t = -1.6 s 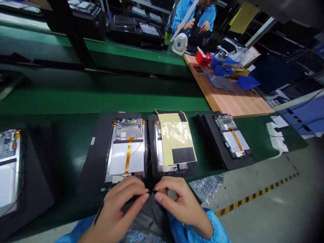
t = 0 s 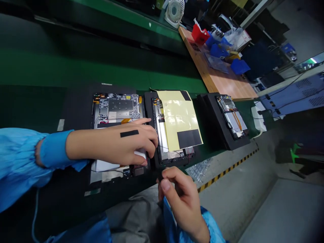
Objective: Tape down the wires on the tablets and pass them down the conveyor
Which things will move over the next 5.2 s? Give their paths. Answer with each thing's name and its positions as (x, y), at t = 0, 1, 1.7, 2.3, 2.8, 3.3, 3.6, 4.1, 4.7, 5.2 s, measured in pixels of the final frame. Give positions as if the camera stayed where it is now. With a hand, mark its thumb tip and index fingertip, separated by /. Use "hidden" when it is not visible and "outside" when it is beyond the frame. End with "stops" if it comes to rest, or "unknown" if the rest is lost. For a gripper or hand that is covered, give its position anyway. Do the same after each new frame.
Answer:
black tape strip: (160, 178) (147, 163) (138, 162) (140, 163) (146, 161) (150, 157) (148, 162) hidden hidden hidden
black tape strip: (130, 134) hidden (139, 124) (140, 131) (138, 134) (135, 134) (135, 133) (115, 135) hidden hidden
right hand: (158, 178)/(158, 187) (149, 165)/(152, 176) (139, 167)/(144, 175) (144, 165)/(148, 174) (147, 163)/(150, 170) (155, 161)/(149, 161) (148, 191)/(146, 167) (229, 156)/(196, 147) unknown

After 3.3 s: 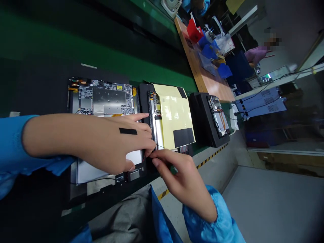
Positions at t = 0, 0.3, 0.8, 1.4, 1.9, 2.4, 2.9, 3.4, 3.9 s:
black tape strip: (128, 132) (128, 130) (104, 134) hidden hidden (126, 227) (178, 174) (166, 159) (156, 144)
left hand: (134, 160)/(142, 156) (129, 162)/(139, 157) (134, 165)/(160, 145) unknown
right hand: (152, 163)/(144, 163) (145, 198)/(140, 169) (252, 165)/(206, 151) unknown

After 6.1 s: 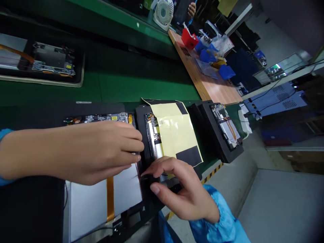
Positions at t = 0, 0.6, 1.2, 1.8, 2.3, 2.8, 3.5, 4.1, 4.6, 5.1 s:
black tape strip: (147, 178) (152, 187) (152, 175) (138, 165) stops
right hand: (149, 187)/(151, 181) (152, 205)/(157, 192) (150, 186)/(156, 180) (142, 165)/(145, 169) (136, 161)/(138, 162) (133, 223)/(135, 175) (140, 160)/(132, 159) (142, 158)/(137, 159) (140, 162)/(137, 167) (142, 166)/(137, 170)

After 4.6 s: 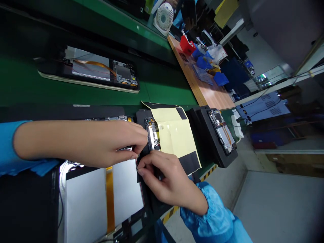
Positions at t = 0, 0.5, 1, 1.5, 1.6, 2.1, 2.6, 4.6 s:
open tablet on black foam pad: (102, 182) (102, 182) (102, 182) (102, 182) (102, 182) (102, 182) (102, 182) (139, 17)
left hand: (133, 151)/(127, 159) (135, 154)/(127, 159) (133, 153)/(127, 159) (134, 153)/(128, 160) (133, 154)/(127, 160) (134, 153)/(127, 159) (132, 151)/(126, 159) outside/(30, 93)
right hand: (141, 169)/(138, 175) (142, 173)/(137, 178) (139, 169)/(133, 171) (142, 168)/(139, 169) (139, 169)/(135, 171) (145, 170)/(143, 177) (141, 165)/(135, 171) (135, 10)/(140, 19)

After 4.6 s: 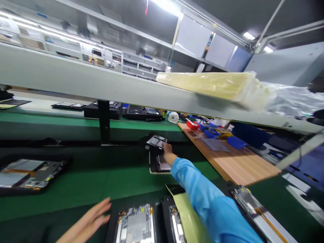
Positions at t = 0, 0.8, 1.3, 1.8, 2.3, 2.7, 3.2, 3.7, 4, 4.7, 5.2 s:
open tablet on black foam pad: (157, 142) (150, 141) stops
open tablet on black foam pad: (162, 163) (172, 163) (139, 196) outside stops
yellow tape backing sheet: (191, 216) (191, 216) (191, 216) (184, 231) (208, 241) (203, 236) (204, 236) (208, 241) (200, 240) stops
left hand: (110, 202)/(113, 197) (164, 159)/(160, 159) outside outside outside outside outside outside outside outside outside
right hand: (156, 138)/(158, 138) (182, 159)/(184, 159) (157, 168)/(157, 159) outside/(173, 210) outside outside outside outside outside outside outside

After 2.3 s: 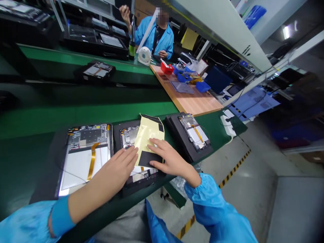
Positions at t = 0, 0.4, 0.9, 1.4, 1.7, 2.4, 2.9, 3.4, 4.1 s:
black tape strip: hidden (145, 157) (147, 155) (152, 157) (128, 166) (112, 189) (112, 152) (101, 152) (112, 151)
left hand: (128, 165)/(138, 158) (131, 164)/(139, 158) (131, 164)/(138, 157) (130, 168)/(137, 160) (69, 200)/(92, 188) (75, 182)/(100, 185) (94, 176)/(103, 178) (105, 174)/(106, 180) (91, 181)/(107, 180)
right hand: (149, 162)/(144, 148) (142, 156)/(141, 156) (144, 153)/(144, 156) (154, 171)/(154, 168) (127, 185)/(122, 174) (108, 204)/(110, 189) (116, 178)/(106, 156) (113, 176)/(97, 154) (111, 176)/(111, 152)

